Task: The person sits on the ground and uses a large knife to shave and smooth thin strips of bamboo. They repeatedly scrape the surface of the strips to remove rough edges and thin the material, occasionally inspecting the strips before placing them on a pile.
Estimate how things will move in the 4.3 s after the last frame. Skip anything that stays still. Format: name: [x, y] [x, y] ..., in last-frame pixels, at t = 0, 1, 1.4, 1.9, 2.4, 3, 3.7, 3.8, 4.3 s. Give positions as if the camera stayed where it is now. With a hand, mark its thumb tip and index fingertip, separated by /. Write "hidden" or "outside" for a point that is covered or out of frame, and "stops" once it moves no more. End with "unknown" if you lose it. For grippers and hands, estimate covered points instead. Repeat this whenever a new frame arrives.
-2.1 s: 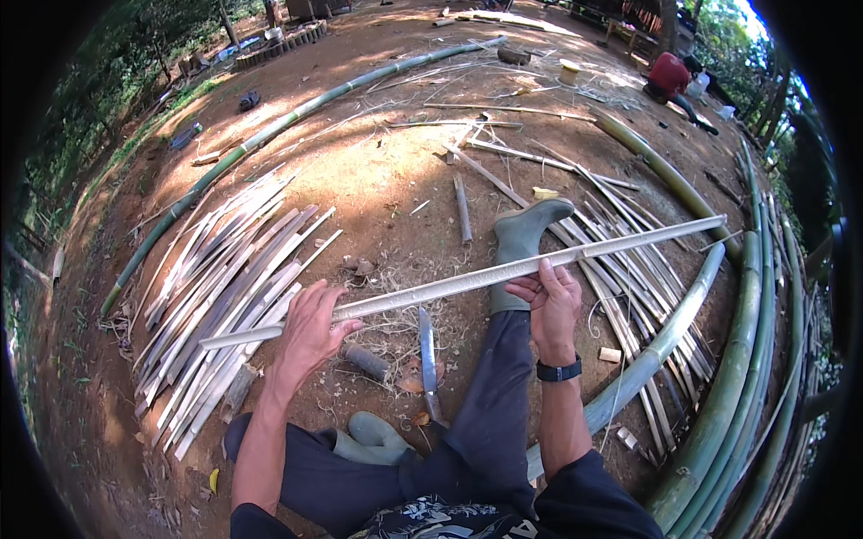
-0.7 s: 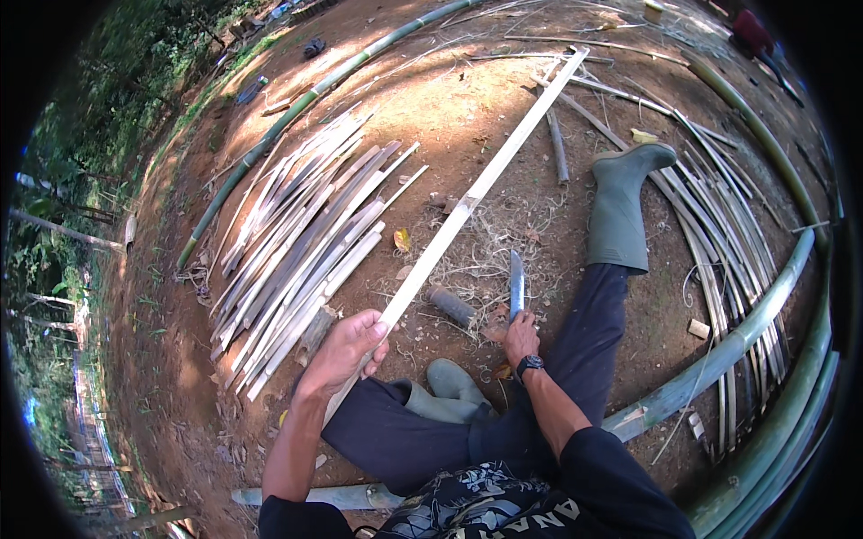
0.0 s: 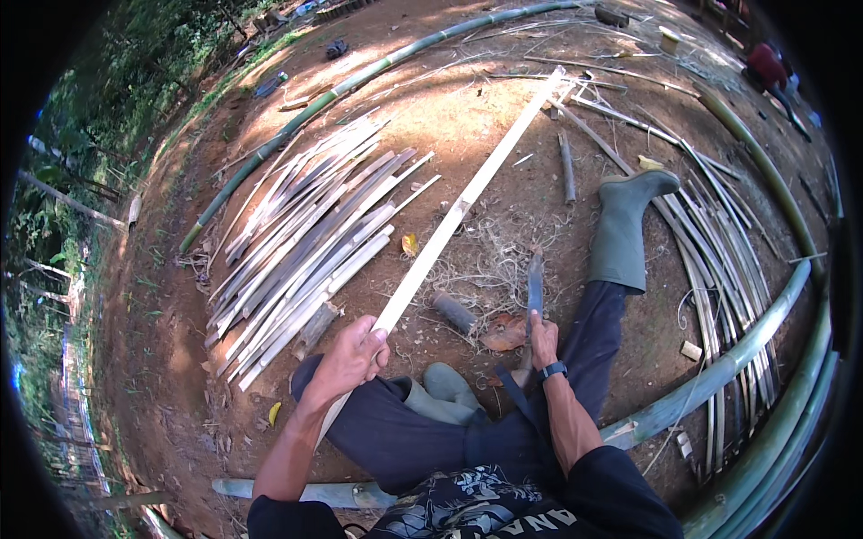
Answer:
long thin bamboo strip: [421, 269] [503, 329] [477, 320] [472, 321] [473, 322] [476, 311] [479, 314] [480, 314] [501, 310]
large knife with wooden handle: [535, 307] [593, 292] [548, 286] [527, 298] [508, 306] [553, 266] [503, 319] [537, 291] [565, 251]
left hand: [383, 330]/[388, 333] [453, 363]/[441, 382] [436, 354]/[422, 373] [435, 353]/[426, 369] [446, 348]/[435, 365] [439, 345]/[432, 369] [450, 341]/[443, 364] [452, 343]/[447, 366] [472, 349]/[473, 354]
right hand: [530, 314]/[527, 326] [584, 315]/[585, 337] [552, 305]/[558, 322] [536, 314]/[544, 332] [516, 336]/[528, 344] [545, 301]/[548, 317] [521, 340]/[534, 349] [536, 321]/[540, 338] [534, 272]/[544, 272]

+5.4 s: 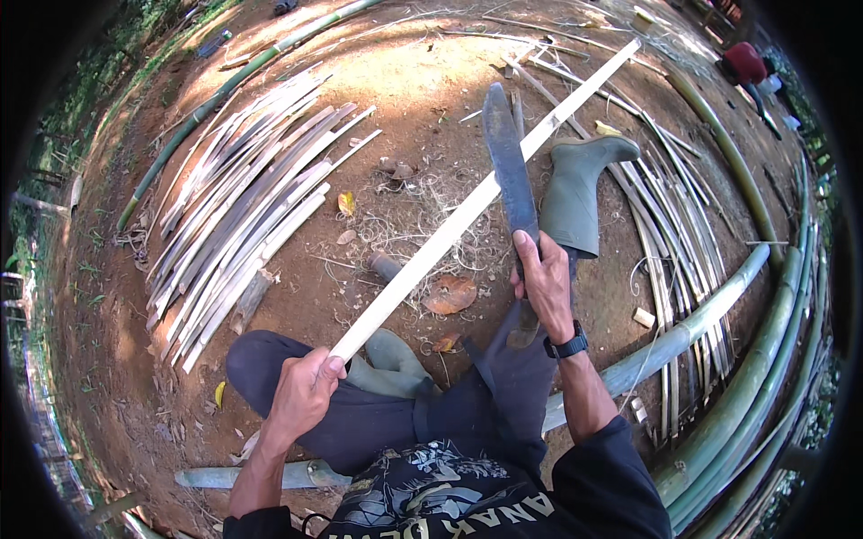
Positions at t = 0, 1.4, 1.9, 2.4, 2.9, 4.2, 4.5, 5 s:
long thin bamboo strip: [450, 232] [444, 228] [452, 208] [454, 221] [487, 236] [494, 217] [492, 216] [477, 209]
large knife with wooden handle: [519, 209] [440, 276] [461, 250] [482, 235] [525, 200] [562, 189] [545, 192] [492, 219]
left hand: [341, 353]/[336, 377] [364, 325]/[366, 350] [349, 328]/[345, 364] [359, 323]/[356, 359] [386, 341]/[380, 343] [330, 361]/[320, 381] [331, 357]/[322, 379] [335, 354]/[325, 373]
right hand: [510, 240]/[510, 264] [459, 307]/[472, 320] [482, 270]/[496, 291] [478, 280]/[486, 297] [497, 222]/[501, 228] [548, 220]/[552, 255] [533, 229]/[537, 254] [491, 250]/[502, 276]

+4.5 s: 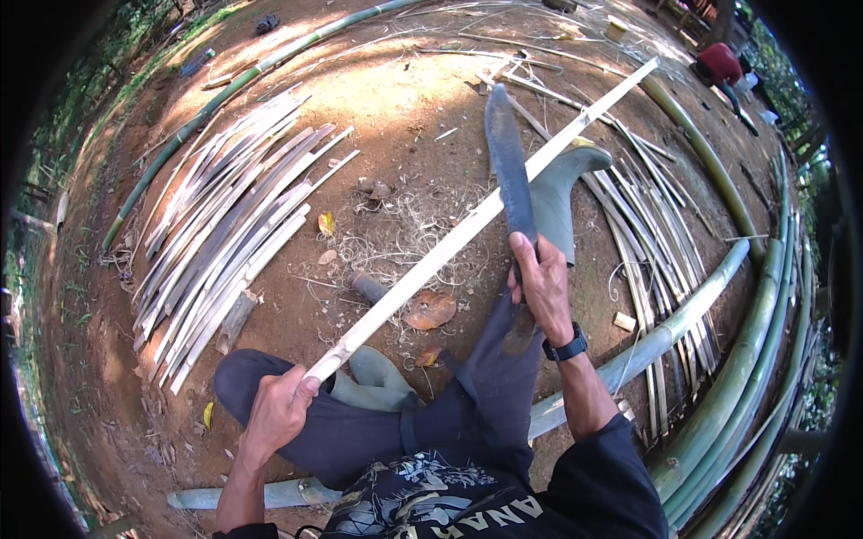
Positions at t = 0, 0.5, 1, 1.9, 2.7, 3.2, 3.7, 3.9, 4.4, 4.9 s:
long thin bamboo strip: [465, 230] [451, 224] [446, 223] [430, 200] [429, 208] [420, 202] [432, 205] [448, 202] [451, 193] [468, 157]
large knife with wooden handle: [516, 205] [465, 234] [395, 302] [507, 188] [458, 223] [403, 272] [407, 269] [434, 234] [459, 216] [556, 134]
left hand: [316, 371]/[308, 393] [319, 368]/[310, 386] [332, 354]/[324, 369] [331, 347]/[325, 344] [326, 343]/[320, 319] [331, 338]/[321, 311] [340, 332]/[332, 309] [338, 339]/[334, 342] [337, 337]/[335, 361] [300, 351]/[303, 383]
right hand: [505, 241]/[511, 265] [466, 263]/[478, 288] [419, 319]/[445, 322] [502, 217]/[506, 247] [444, 272]/[462, 288] [418, 300]/[448, 307] [416, 303]/[438, 308] [438, 271]/[455, 287] [439, 279]/[459, 294] [548, 157]/[546, 188]

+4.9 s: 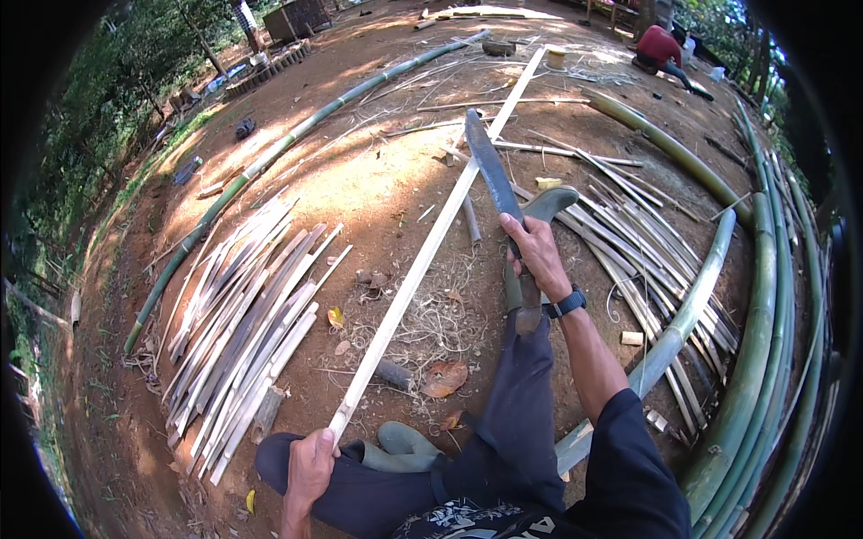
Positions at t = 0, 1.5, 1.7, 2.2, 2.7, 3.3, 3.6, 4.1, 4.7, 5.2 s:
long thin bamboo strip: [434, 240] [391, 270] [381, 258] [358, 247] [377, 274] [377, 265] [343, 312] [383, 393] [389, 389] [387, 411]
large knife with wooden handle: [503, 197] [441, 314] [499, 312] [464, 374] [476, 368] [555, 351] [594, 339] [509, 310] [458, 304] [470, 275]
left hand: [327, 428]/[334, 456] [360, 388]/[384, 418] [358, 363]/[398, 394] [383, 321]/[428, 331] [398, 327]/[412, 332] [392, 276]/[395, 272] [377, 311]/[366, 308] [404, 383]/[399, 371] [402, 380]/[395, 361] [370, 453]/[370, 449]
right hand: [500, 220]/[508, 246] [443, 349]/[452, 365] [483, 337]/[482, 347] [452, 403]/[448, 404] [461, 399]/[461, 396] [550, 360]/[549, 367] [602, 329]/[591, 335] [492, 329]/[494, 332] [434, 333]/[445, 332] [452, 295]/[459, 297]

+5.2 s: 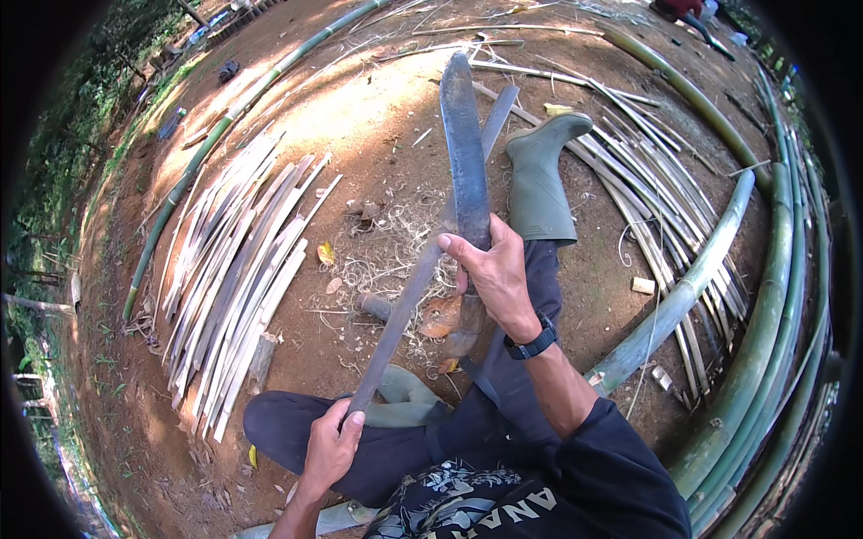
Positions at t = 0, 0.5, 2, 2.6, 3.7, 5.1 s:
long thin bamboo strip: [376, 367] [342, 360] [341, 364] [341, 371] [337, 372] [341, 360]
large knife with wooden handle: [472, 205] [538, 151] [453, 228] [477, 210] [520, 200] [483, 195]
left hand: [359, 411]/[361, 404] [313, 410]/[313, 399] [315, 410]/[319, 402] [318, 407]/[323, 398] [317, 398]/[328, 411] [305, 402]/[314, 432]
right hand: [451, 229]/[459, 231] [537, 177]/[545, 205] [462, 257]/[484, 276] [471, 251]/[491, 272] [514, 231]/[519, 257] [490, 214]/[510, 234]

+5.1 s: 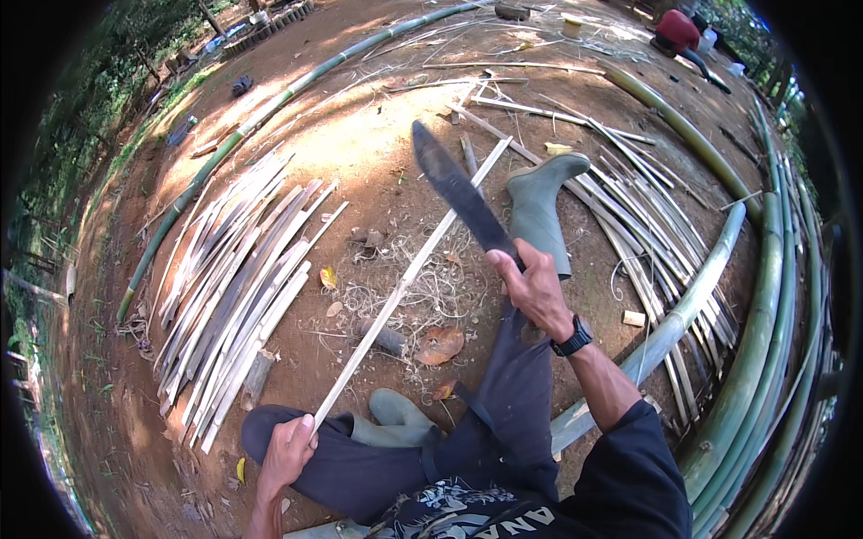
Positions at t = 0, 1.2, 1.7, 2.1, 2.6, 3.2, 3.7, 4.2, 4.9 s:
long thin bamboo strip: [344, 379] [354, 394] [345, 387] [344, 393] [356, 397] [374, 371] [375, 401] [379, 407] [325, 312]
large knife with wooden handle: [488, 229] [468, 266] [494, 231] [462, 268] [433, 317] [512, 247] [528, 243] [547, 248] [545, 280]
left hand: [307, 416]/[312, 447] [323, 412]/[329, 446] [321, 409]/[319, 431] [329, 406]/[321, 424] [348, 409]/[339, 414] [374, 392]/[383, 351] [347, 444]/[340, 438] [344, 459]/[331, 443] [310, 381]/[330, 381]
right hand: [494, 247]/[510, 267] [470, 299]/[483, 320] [490, 269]/[498, 292] [469, 307]/[483, 316] [450, 334]/[462, 344] [478, 261]/[484, 262] [498, 255]/[503, 257] [517, 260]/[521, 263] [543, 276]/[536, 271]

